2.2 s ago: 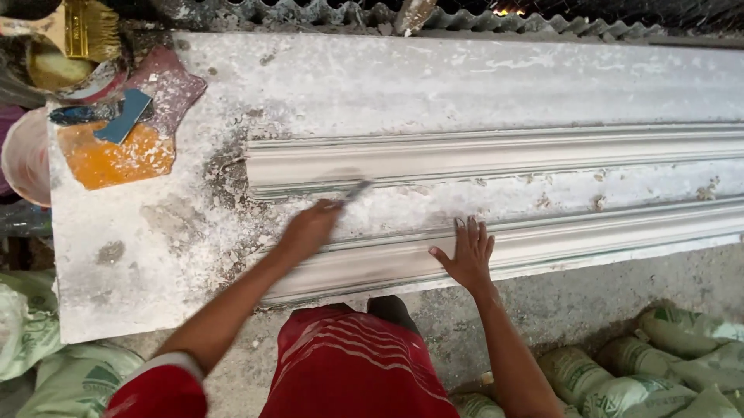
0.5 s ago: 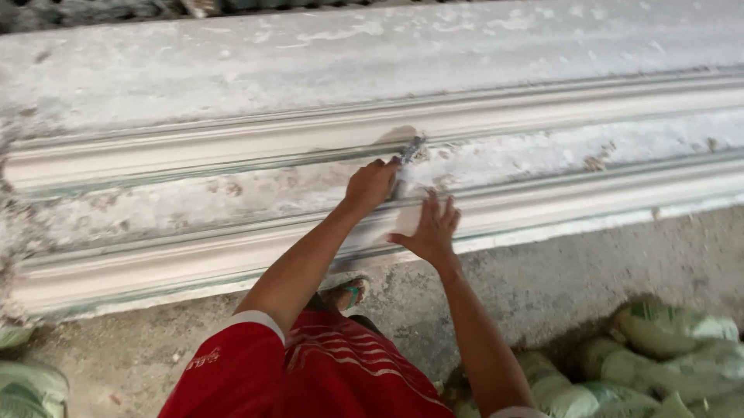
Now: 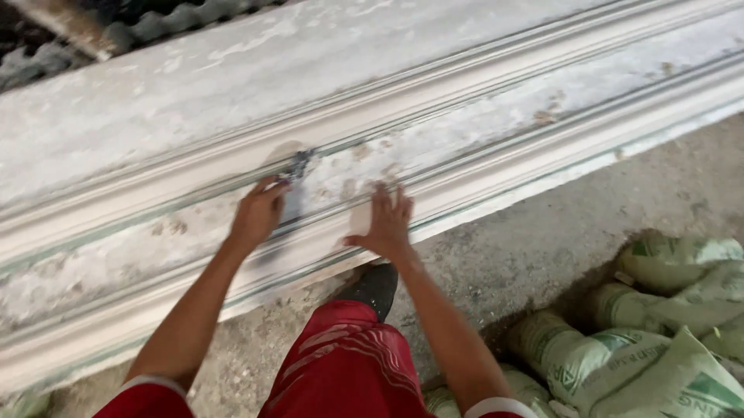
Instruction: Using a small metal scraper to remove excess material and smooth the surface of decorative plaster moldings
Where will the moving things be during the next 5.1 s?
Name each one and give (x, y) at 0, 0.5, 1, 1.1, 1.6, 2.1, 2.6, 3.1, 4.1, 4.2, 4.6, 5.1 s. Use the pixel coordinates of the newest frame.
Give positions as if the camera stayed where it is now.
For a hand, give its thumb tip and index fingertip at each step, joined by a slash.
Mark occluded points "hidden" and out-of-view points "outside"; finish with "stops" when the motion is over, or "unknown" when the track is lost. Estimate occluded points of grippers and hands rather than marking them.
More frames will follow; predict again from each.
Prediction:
small metal scraper with purple handle: (292, 173) (491, 100) (499, 99) (528, 86) (608, 59) (659, 43) (676, 36) outside outside outside stops
left hand: (280, 198)/(289, 187) (482, 123)/(485, 113) (490, 120)/(493, 113) (524, 108)/(524, 100) (604, 81)/(602, 76) (654, 67)/(656, 54) (672, 55)/(672, 49) outside outside outside outside outside
right hand: (339, 244)/(373, 192) (460, 207)/(464, 192) (605, 137)/(602, 140) (617, 121)/(614, 131) (699, 102)/(715, 72) (697, 102)/(708, 79) outside outside outside outside outside outside

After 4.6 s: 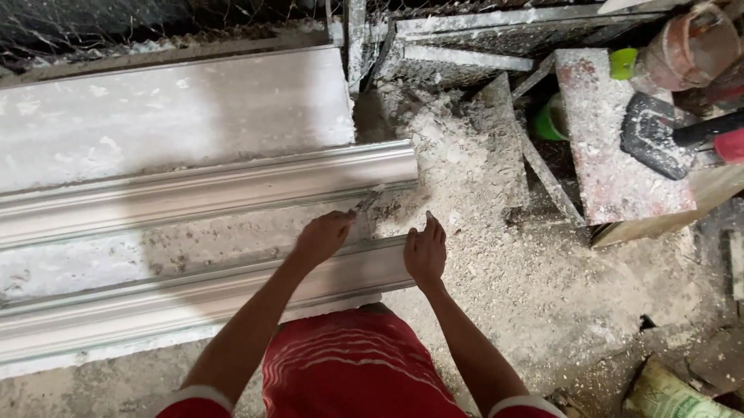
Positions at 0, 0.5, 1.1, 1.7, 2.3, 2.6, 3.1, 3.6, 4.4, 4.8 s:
small metal scraper with purple handle: (362, 206) (373, 207) (373, 122) (335, 90) (361, 101) (357, 117) (362, 110) (282, 207) outside outside
left hand: (348, 223)/(355, 218) (354, 242)/(371, 224) (342, 141)/(367, 120) (326, 86)/(324, 90) (336, 107)/(341, 100) (339, 118)/(337, 125) (348, 100)/(342, 102) (279, 241)/(275, 227) outside outside
right hand: (413, 230)/(427, 217) (414, 231)/(426, 218) (418, 230)/(425, 219) (416, 233)/(425, 220) (414, 232)/(423, 220) (417, 233)/(423, 220) (419, 230)/(425, 217) (420, 229)/(429, 210) outside outside

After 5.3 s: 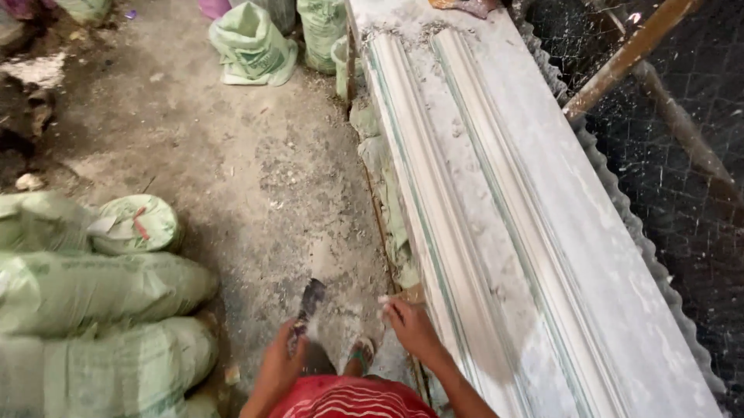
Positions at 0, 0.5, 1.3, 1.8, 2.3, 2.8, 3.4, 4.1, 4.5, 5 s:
small metal scraper with purple handle: (307, 309) (326, 181) (432, 133) (475, 93) (503, 86) (477, 37) (492, 78) (532, 183) (522, 152) (583, 321)
left hand: (304, 340)/(297, 319) (328, 187)/(322, 197) (427, 114)/(419, 130) (466, 83)/(475, 82) (482, 102)/(486, 103) (479, 15)/(481, 11) (486, 73)/(488, 77) (534, 180)/(531, 183) (523, 143)/(522, 148) (581, 305)/(578, 312)
right hand: (387, 308)/(382, 304) (365, 197)/(363, 216) (423, 140)/(438, 142) (477, 95)/(480, 102) (509, 85)/(506, 92) (479, 39)/(481, 44) (491, 200)/(520, 210) (511, 233)/(540, 270) (517, 222)/(545, 263) (510, 225)/(530, 262)

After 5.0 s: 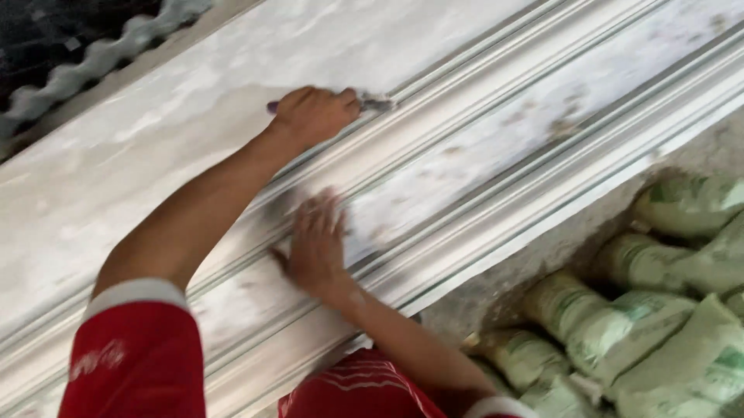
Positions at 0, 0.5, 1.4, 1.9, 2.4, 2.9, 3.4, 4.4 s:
small metal scraper with purple handle: (360, 103) (377, 102) outside outside outside outside outside (588, 262)
left hand: (339, 109)/(349, 108) (367, 115)/(366, 105) outside outside outside outside outside (608, 267)/(607, 267)
right hand: (266, 254)/(308, 200) (499, 85)/(552, 51) outside outside outside outside outside (661, 146)/(655, 135)

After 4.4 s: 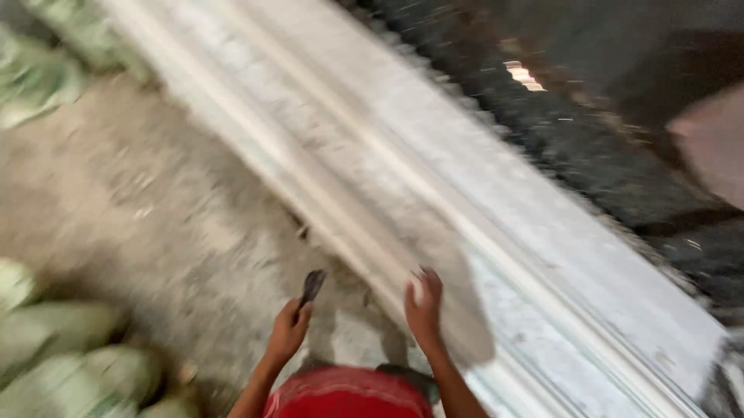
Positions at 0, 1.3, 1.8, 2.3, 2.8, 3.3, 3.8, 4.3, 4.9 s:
small metal scraper with purple handle: (309, 290) (149, 56) (154, 10) (161, 3) outside outside outside (166, 4) outside
left hand: (308, 307)/(307, 316) (152, 58)/(148, 76) outside (167, 29)/(173, 28) outside outside outside outside outside
right hand: (410, 284)/(415, 272) (150, 67)/(161, 56) (148, 13)/(164, 18) outside/(169, 11) outside outside outside/(170, 10) outside/(180, 15) (114, 3)/(130, 3)

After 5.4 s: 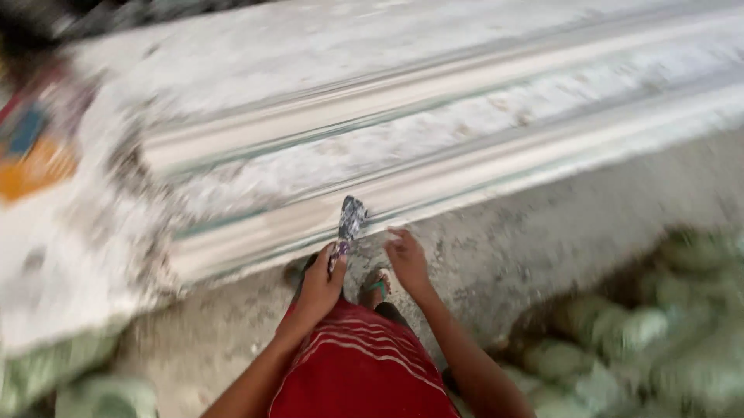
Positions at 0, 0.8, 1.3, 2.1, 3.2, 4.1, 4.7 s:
small metal scraper with purple handle: (346, 230) (207, 202) (184, 219) (291, 194) (268, 213) (357, 189) (477, 158)
left hand: (345, 254)/(335, 242) (184, 225)/(201, 202) (158, 237)/(181, 217) (271, 205)/(286, 195) (243, 226)/(266, 215) (334, 197)/(350, 186) (452, 167)/(468, 165)
right hand: (388, 244)/(389, 232) (284, 218)/(332, 212) (272, 220)/(340, 216) (274, 223)/(334, 219) (323, 220)/(380, 216) (376, 202)/(430, 192) (374, 202)/(432, 191)

